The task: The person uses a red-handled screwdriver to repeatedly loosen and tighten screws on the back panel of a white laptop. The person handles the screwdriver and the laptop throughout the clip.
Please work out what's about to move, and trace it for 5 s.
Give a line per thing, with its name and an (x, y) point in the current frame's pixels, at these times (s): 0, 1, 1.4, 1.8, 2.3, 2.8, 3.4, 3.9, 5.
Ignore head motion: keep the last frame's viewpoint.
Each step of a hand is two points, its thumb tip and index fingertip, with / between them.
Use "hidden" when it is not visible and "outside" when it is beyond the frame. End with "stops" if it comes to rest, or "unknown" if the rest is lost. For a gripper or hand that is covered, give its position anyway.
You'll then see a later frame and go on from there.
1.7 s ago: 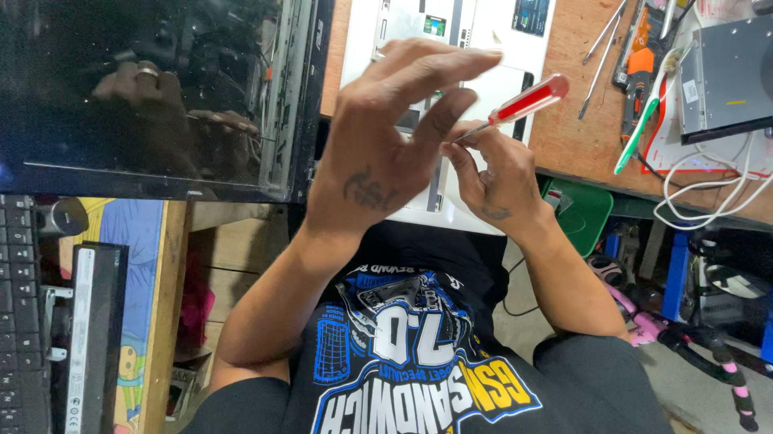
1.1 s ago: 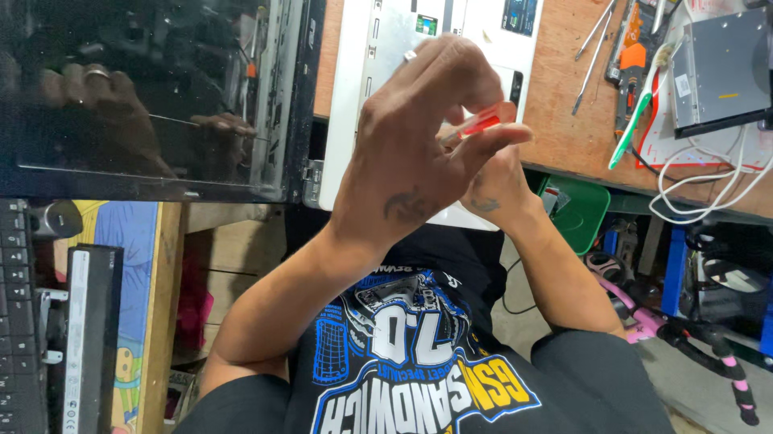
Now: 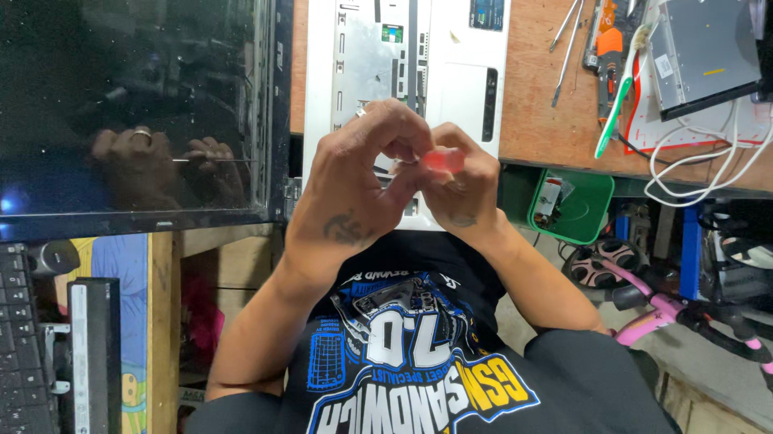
red-handled screwdriver: (440, 162) (458, 139) (469, 126) (558, 64) (563, 50) (561, 64) (508, 58) (484, 37) (376, 86)
left hand: (430, 162)/(436, 135) (435, 152)/(429, 139) (409, 143)/(427, 108) (378, 138)/(391, 129) (422, 168)/(417, 142) (399, 147)/(397, 146) (363, 142)/(385, 126) (291, 125)/(313, 101) (293, 116)/(308, 90)
right hand: (412, 165)/(411, 152) (418, 170)/(409, 160) (420, 152)/(418, 141) (454, 123)/(461, 106) (480, 103)/(487, 88) (453, 115)/(460, 94) (421, 120)/(436, 113) (407, 106)/(417, 95) (359, 126)/(337, 116)

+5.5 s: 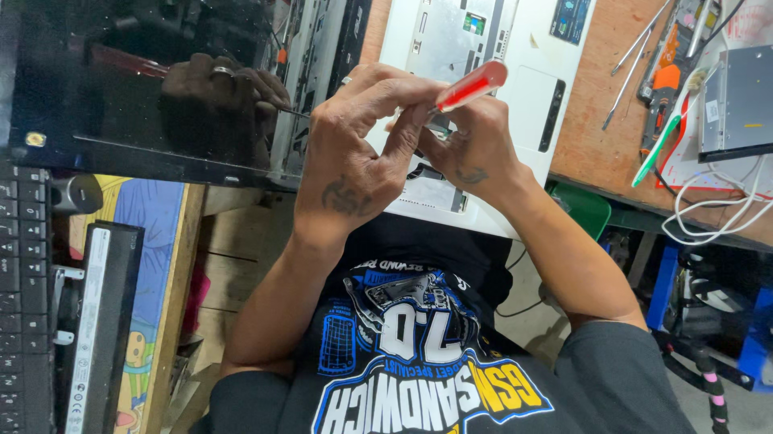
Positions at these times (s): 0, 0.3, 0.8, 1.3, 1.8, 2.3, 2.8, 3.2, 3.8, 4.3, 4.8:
red-handled screwdriver: (449, 99) (438, 87) (444, 97) (439, 92) (420, 102) (424, 87) (426, 90) (431, 85) (449, 97) (433, 113) (423, 112)
left hand: (432, 108)/(444, 84) (419, 98)/(435, 83) (429, 107)/(443, 94) (468, 110)/(449, 79) (478, 126)/(462, 65) (482, 117)/(477, 42) (464, 113)/(464, 67) (473, 94)/(471, 74) (467, 108)/(495, 82) (478, 114)/(480, 99) (504, 139)/(487, 90)
right hand: (406, 127)/(415, 106) (411, 128)/(410, 109) (405, 129)/(409, 121) (397, 122)/(406, 107) (401, 140)/(397, 126) (390, 132)/(418, 121) (412, 117)/(414, 120) (403, 120)/(420, 111) (430, 123)/(433, 112) (415, 110)/(428, 105) (423, 137)/(420, 123)

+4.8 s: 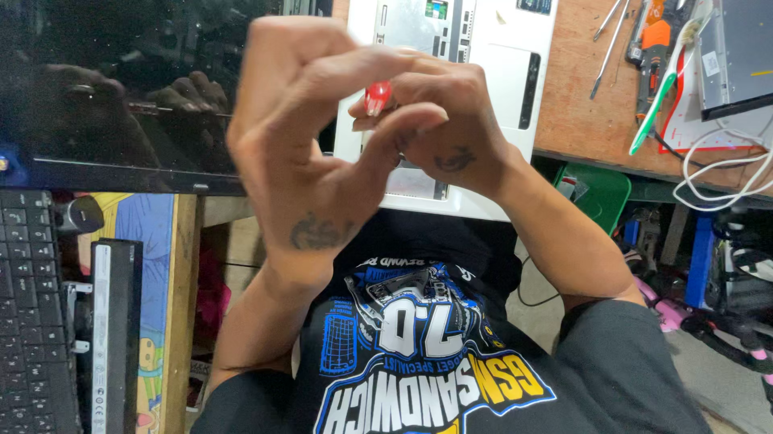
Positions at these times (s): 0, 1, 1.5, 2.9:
red-handled screwdriver: (377, 99) (381, 83) (380, 90) (563, 42)
left hand: (431, 111)/(394, 62) (384, 94)/(401, 43) (385, 96)/(391, 68) (366, 88)/(370, 69)
right hand: (382, 124)/(374, 110) (375, 112)/(366, 100) (370, 107)/(377, 92) (478, 40)/(494, 28)

